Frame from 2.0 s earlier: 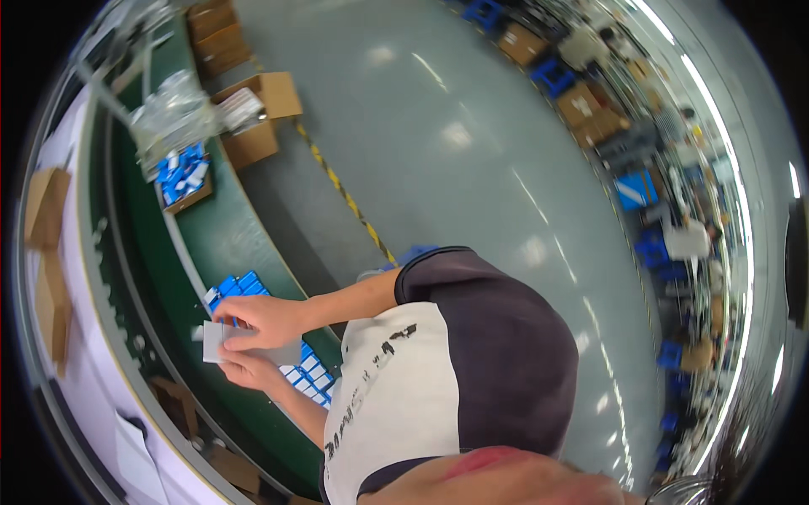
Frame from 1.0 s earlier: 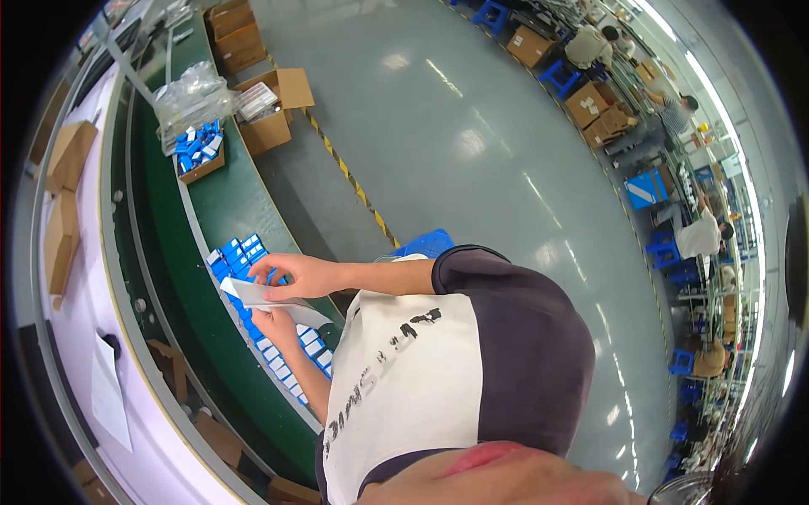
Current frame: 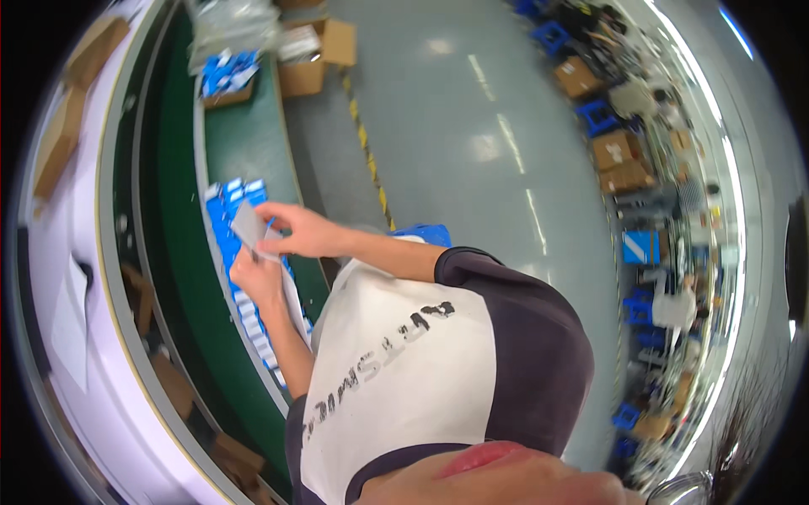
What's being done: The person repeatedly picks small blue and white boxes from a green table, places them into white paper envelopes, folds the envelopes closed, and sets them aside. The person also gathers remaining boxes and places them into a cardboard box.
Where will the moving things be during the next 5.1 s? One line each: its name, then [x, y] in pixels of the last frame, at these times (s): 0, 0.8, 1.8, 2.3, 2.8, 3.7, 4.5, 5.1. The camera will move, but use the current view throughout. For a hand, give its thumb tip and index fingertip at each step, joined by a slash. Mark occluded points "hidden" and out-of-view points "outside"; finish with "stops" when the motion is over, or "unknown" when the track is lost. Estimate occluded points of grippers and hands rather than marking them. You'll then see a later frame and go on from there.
white label backing sheet: [259, 240] [221, 277] [310, 291] [353, 293] [351, 295] [344, 291] [292, 249] [330, 285]
small white label: hidden hidden [270, 266] [286, 275] [282, 278] [277, 269] hidden hidden
small white label: hidden hidden hidden hidden [272, 270] [254, 266] [247, 276] [259, 280]
left hand: [267, 236]/[258, 228] [225, 277]/[227, 283] [292, 307]/[293, 302] [302, 272]/[299, 275] [298, 269]/[289, 278] [298, 265]/[282, 268] [267, 263]/[268, 268] [280, 263]/[274, 265]
right hand: [261, 250]/[249, 219] [213, 255]/[201, 264] [262, 269]/[260, 276] [280, 283]/[277, 284] [270, 275]/[263, 277] [256, 271]/[245, 283] [248, 271]/[236, 273] [252, 281]/[250, 290]

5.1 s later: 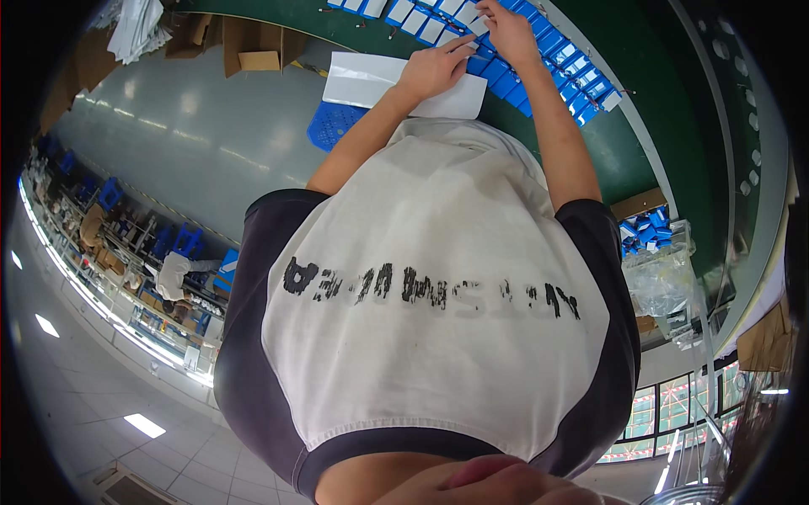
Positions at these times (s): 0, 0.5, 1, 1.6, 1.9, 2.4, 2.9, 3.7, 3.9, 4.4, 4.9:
white label backing sheet: [386, 83] [389, 81] [399, 83] [446, 86] [411, 83] [410, 50] [462, 44] [419, 57] [416, 59] [412, 57] [412, 38]
small white label: hidden hidden hidden [498, 17] [510, 3] [506, 1] [506, 1] [506, 2] [506, 2] [506, 2] hidden
left hand: [463, 63]/[470, 56] [469, 61]/[483, 36] [470, 52]/[474, 31] [476, 48]/[474, 19] [477, 46]/[484, 33] [490, 35]/[502, 9] outside [502, 46]/[516, 30] [497, 48]/[514, 35] [492, 45]/[514, 34] outside
right hand: [489, 18]/[484, 5] [488, 33]/[480, 16] [493, 28]/[490, 15] [517, 19]/[522, 16] outside/[527, 0] outside [510, 27]/[492, 24] [529, 9]/[530, 4] [529, 13]/[529, 9] [522, 9]/[526, 6] [499, 28]/[500, 13]

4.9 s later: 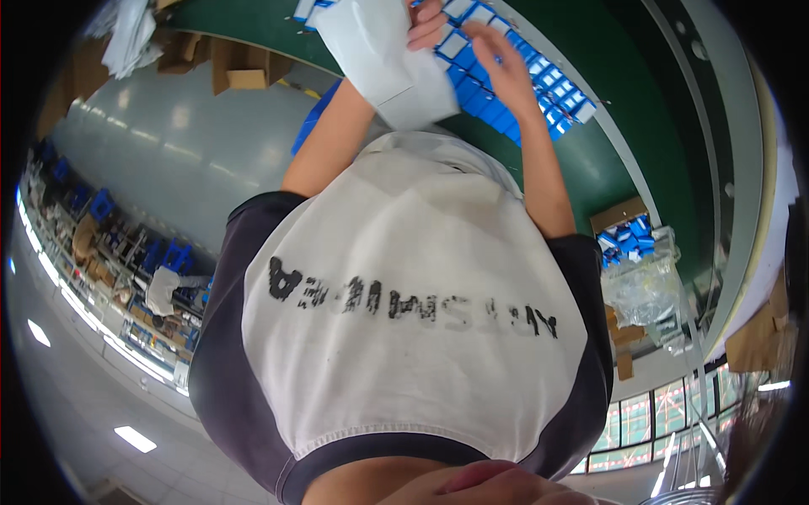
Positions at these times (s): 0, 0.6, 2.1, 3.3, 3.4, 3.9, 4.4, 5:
white label backing sheet: [383, 61] [459, 70] [462, 75] [421, 128] [421, 128] [428, 130] [433, 119] [440, 120]
small white label: hidden hidden hidden [455, 82] [455, 83] [482, 63] [476, 54] [485, 66]
left hand: outside [438, 49]/[447, 58] [460, 58]/[477, 52] [429, 93]/[449, 78] [429, 92]/[452, 76] [439, 96]/[458, 84] [443, 74]/[462, 57] [452, 75]/[473, 68]
right hand: [469, 46]/[470, 31] [483, 55]/[474, 50] [478, 96]/[486, 66] [463, 76]/[466, 75] [462, 74]/[465, 74] [488, 55]/[486, 44] [481, 48]/[486, 33] [488, 63]/[485, 45]

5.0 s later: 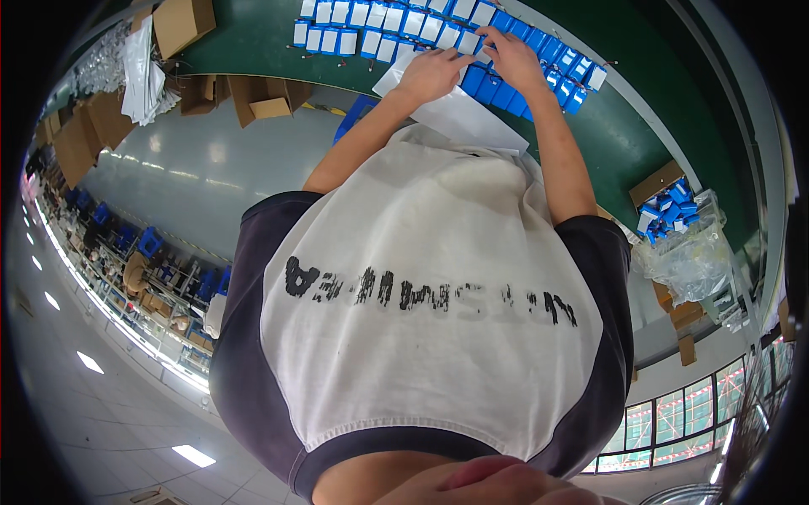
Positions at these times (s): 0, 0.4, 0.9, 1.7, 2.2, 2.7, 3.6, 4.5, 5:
white label backing sheet: [455, 115] [461, 114] [472, 111] [475, 93] [458, 71] [484, 113] [400, 106] [392, 109] [388, 110]
small white label: hidden hidden hidden hidden hidden hidden [524, 67] [470, 79] [470, 80]
left hand: [455, 69]/[473, 57] [461, 73]/[478, 59] [471, 64]/[483, 46] [472, 52]/[479, 39] [431, 74]/[391, 38] [462, 66]/[472, 41] [459, 109]/[454, 98] [460, 117]/[468, 87] [455, 118]/[466, 87]
right hand: [487, 49]/[479, 32] [501, 42]/[502, 24] [512, 22]/outside [504, 30]/[508, 14] [461, 59]/[462, 37] [479, 60]/[521, 26] [529, 74]/[540, 70] [473, 73]/[473, 67] [473, 76]/[473, 69]

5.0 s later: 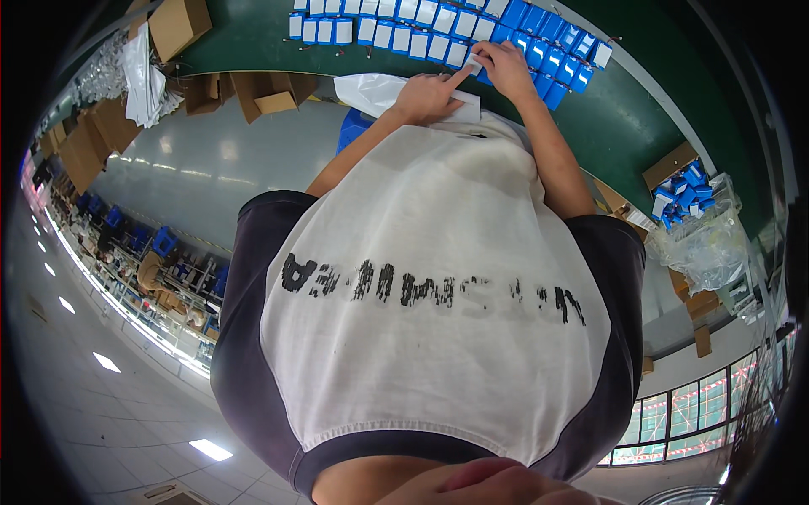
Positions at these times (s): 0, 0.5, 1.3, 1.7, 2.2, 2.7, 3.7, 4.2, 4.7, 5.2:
white label backing sheet: [389, 96] [387, 98] [240, 49] [125, 79] [142, 62] [137, 71] stops
white label backing sheet: hidden hidden hidden hidden hidden hidden [119, 68] [108, 76] [120, 76] [139, 55]
left hand: [459, 101]/[469, 70] [461, 97]/[471, 64] [250, 60]/[240, 48] [134, 83]/[118, 77] [155, 44]/[147, 41] [149, 41]/[151, 33] [104, 39]/[123, 28] unknown
right hand: [475, 58]/[475, 51] [484, 73]/[477, 58] [299, 51]/[302, 32] [299, 25]/[300, 28] unknown

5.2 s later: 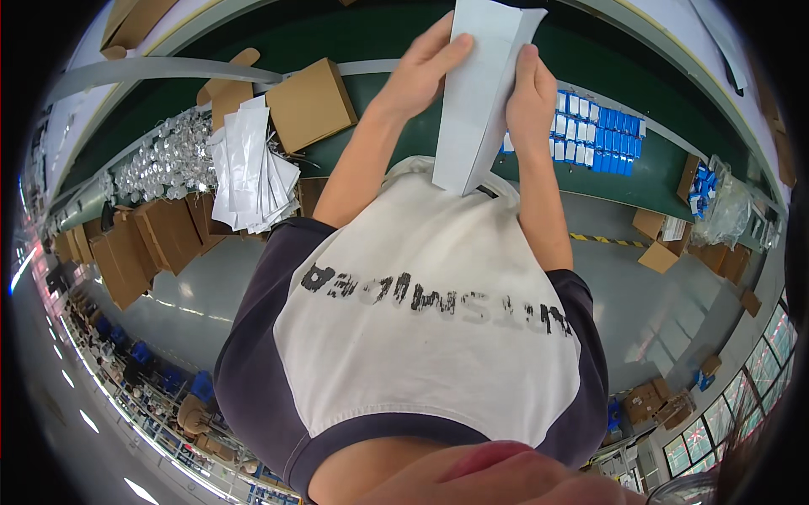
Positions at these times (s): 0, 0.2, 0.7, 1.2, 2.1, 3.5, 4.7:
white label backing sheet: [480, 91] [474, 84] [459, 86] [447, 96] [540, 169] [570, 146] [578, 140]
left hand: [460, 33]/[484, 22] [456, 29]/[471, 13] [422, 21]/[480, 28] [449, 51]/[457, 52] [580, 156]/[577, 146] [601, 174]/[611, 167] [610, 170]/[623, 157]
right hand: [525, 48]/[495, 57] [511, 42]/[513, 35] [502, 80]/[503, 42] [584, 126]/[581, 126] [585, 133]/[584, 130] [618, 162]/[615, 157] [627, 144]/[627, 136]

